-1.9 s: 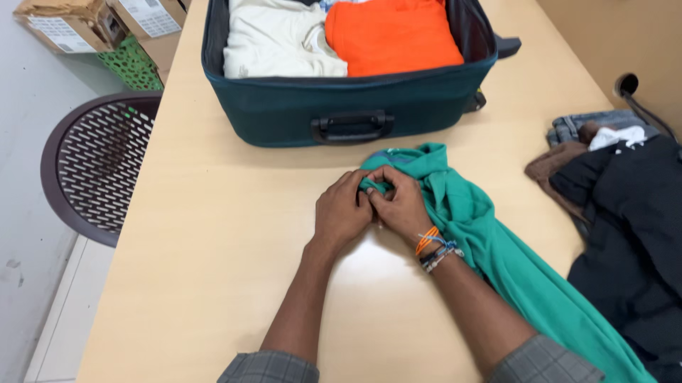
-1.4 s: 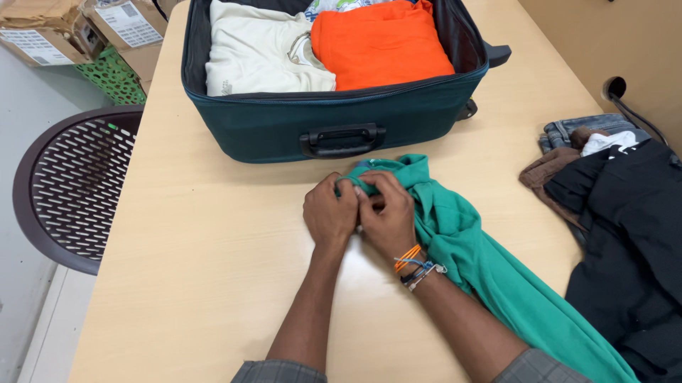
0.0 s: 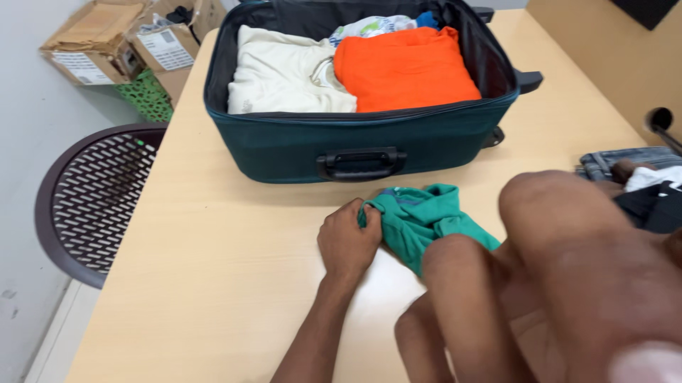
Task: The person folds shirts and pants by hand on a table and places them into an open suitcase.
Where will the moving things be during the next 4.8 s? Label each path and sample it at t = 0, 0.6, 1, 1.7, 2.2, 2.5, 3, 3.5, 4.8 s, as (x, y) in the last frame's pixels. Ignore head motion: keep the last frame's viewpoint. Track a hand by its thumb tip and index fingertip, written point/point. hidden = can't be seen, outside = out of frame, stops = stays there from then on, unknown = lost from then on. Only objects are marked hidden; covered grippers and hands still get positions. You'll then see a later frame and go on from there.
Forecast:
green polo shirt: (432, 223) (448, 252) (450, 251) (445, 245) (458, 306) (408, 309) (409, 299) (403, 300) (387, 365)
left hand: (370, 206)/(366, 220) (365, 202)/(365, 220) (367, 203)/(366, 220) (367, 202)/(364, 217) (351, 208)/(350, 214) (276, 216)/(284, 219) (370, 253)/(368, 239) (386, 290)/(349, 241) outside/(289, 297)
right hand: outside/(566, 191) (664, 296)/(557, 220) (644, 275)/(547, 194) (621, 359)/(520, 242) (368, 240)/(368, 174) (384, 276)/(386, 242) (381, 240)/(372, 223) (383, 286)/(376, 207) outside/(466, 354)

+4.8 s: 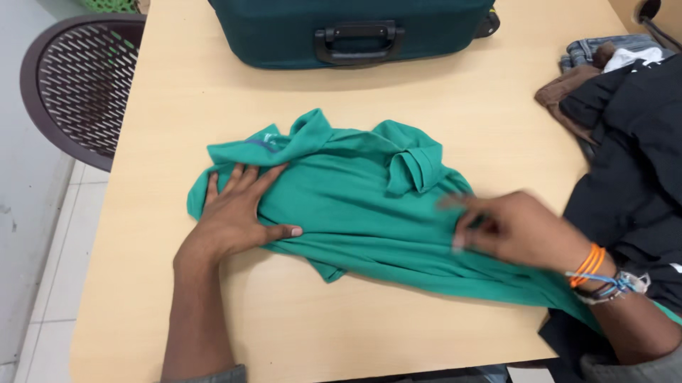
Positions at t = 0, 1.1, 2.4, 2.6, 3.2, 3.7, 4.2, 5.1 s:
green polo shirt: (373, 213) (378, 211) (388, 186) (397, 172) (421, 229) (368, 166) (341, 180) (353, 188)
left hand: (301, 240)/(282, 160) (323, 159)/(287, 106) (171, 82)/(171, 69) (74, 99)/(49, 74) outside (58, 5)/outside (249, 73)/(208, 34) (221, 56)/(210, 41)
right hand: (453, 249)/(441, 197) (447, 139)/(459, 130) (595, 143)/(593, 130) (656, 129)/(651, 123) outside outside/(626, 6) (505, 55)/(514, 47) (478, 86)/(495, 64)

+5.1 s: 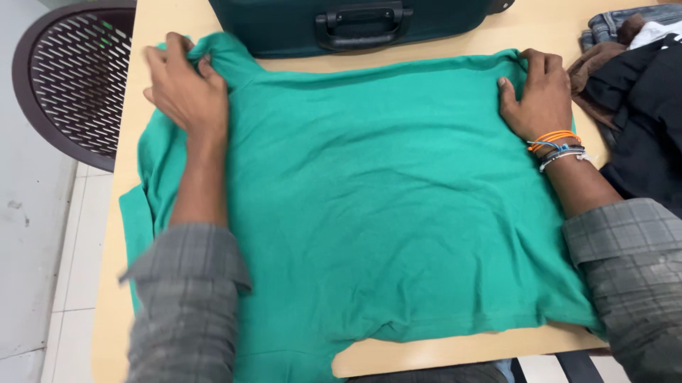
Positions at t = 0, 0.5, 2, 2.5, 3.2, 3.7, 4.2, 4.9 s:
green polo shirt: (357, 202) (367, 201) (383, 210) (382, 218) (383, 221) (376, 209) (364, 209) (353, 212)
left hand: (207, 62)/(192, 46) (255, 161)/(248, 129) (312, 372)/(306, 341) (322, 373)/(275, 328) outside (205, 259)/(208, 247) (217, 262)/(187, 235) (190, 324)/(177, 322)
right hand: (503, 82)/(525, 56) (501, 84)/(519, 62) (490, 323)/(497, 292) (493, 308)/(513, 290) (523, 299)/(506, 276) (525, 274)/(533, 259) (596, 281)/(590, 262) (625, 247)/(619, 242)

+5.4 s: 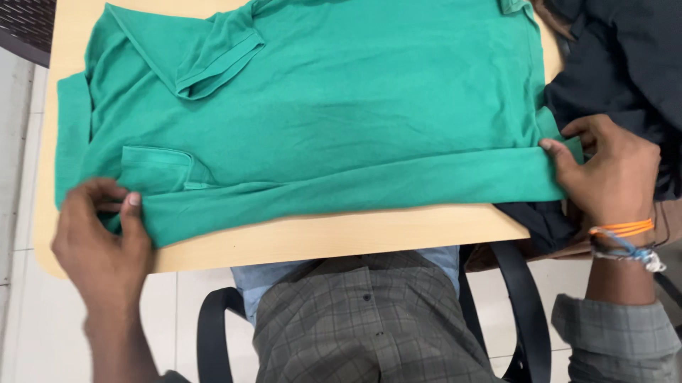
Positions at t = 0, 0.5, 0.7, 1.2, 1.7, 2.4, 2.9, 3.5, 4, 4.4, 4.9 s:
green polo shirt: (320, 117) (313, 116) (315, 130) (316, 129) (325, 131) (305, 130) (303, 130) (281, 126) (247, 124) (254, 135) (246, 138)
left hand: (133, 197)/(117, 191) (229, 43)/outside (206, 34)/(200, 22) (179, 34)/(178, 21) (196, 76)/(188, 47) (488, 205)/(491, 167) (516, 184)/(477, 99) (439, 146)/(399, 93) (395, 189)/(340, 147) (371, 204)/(353, 145) (372, 203)/(351, 195)
right hand: (544, 142)/(567, 130) (484, 6)/outside (522, 4)/outside (564, 19)/(540, 10) (537, 62)/(536, 33) (552, 156)/(590, 153) (504, 128)/(511, 97) (525, 53)/(539, 36) outside (371, 38)/(378, 22) (364, 29)/(349, 18)

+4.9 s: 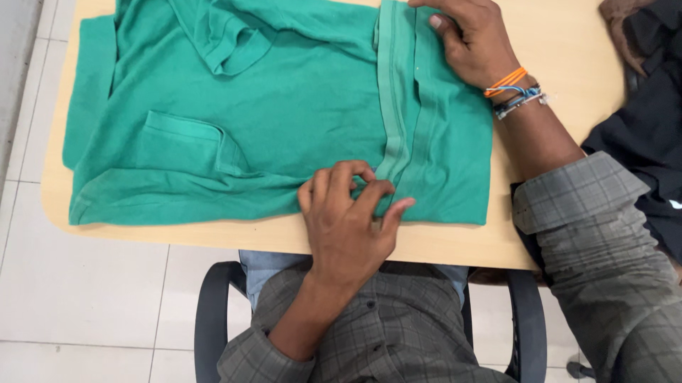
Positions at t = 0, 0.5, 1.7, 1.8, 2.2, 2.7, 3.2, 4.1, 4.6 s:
green polo shirt: (288, 112) (293, 118) (377, 132) (367, 117) (393, 131) (394, 120) (369, 144) (307, 122) (309, 116)
left hand: (408, 207)/(388, 195) (393, 224)/(383, 223) (346, 126)/(359, 79) (418, 169)/(466, 120) (394, 213)/(422, 156) (390, 223)/(446, 184) (208, 179)/(216, 127) (138, 117)/(54, 107) outside
right hand: (431, 24)/(420, 9) (455, 2)/outside (389, 72)/(384, 53) (425, 35)/(410, 32) (394, 82)/(390, 36) outside/(459, 3) outside (455, 60)/(471, 52) (468, 54)/(489, 50)

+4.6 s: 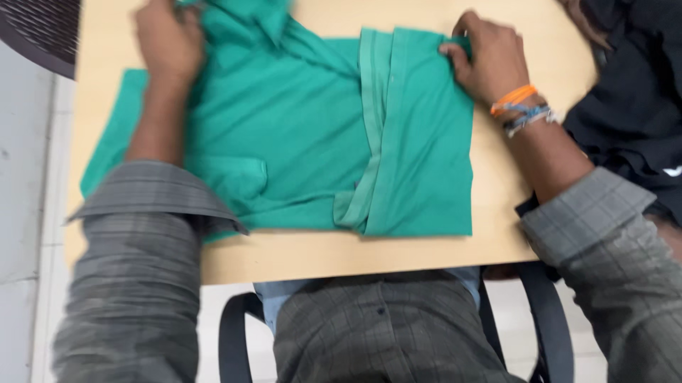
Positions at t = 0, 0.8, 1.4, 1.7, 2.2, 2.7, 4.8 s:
green polo shirt: (298, 128) (311, 127) (302, 133) (280, 127) (292, 126) (314, 133) (382, 128)
left hand: (193, 8)/(181, 0) (215, 38)/(201, 26) (402, 212)/(379, 188) (380, 200)/(369, 191) (130, 153)/(67, 148) (214, 89)/(194, 93) (387, 221)/(383, 187)
right hand: (443, 45)/(463, 38) (456, 45)/(477, 38) (430, 38)/(436, 20) (396, 6)/outside (333, 44)/(339, 18) (331, 64)/(312, 61) unknown

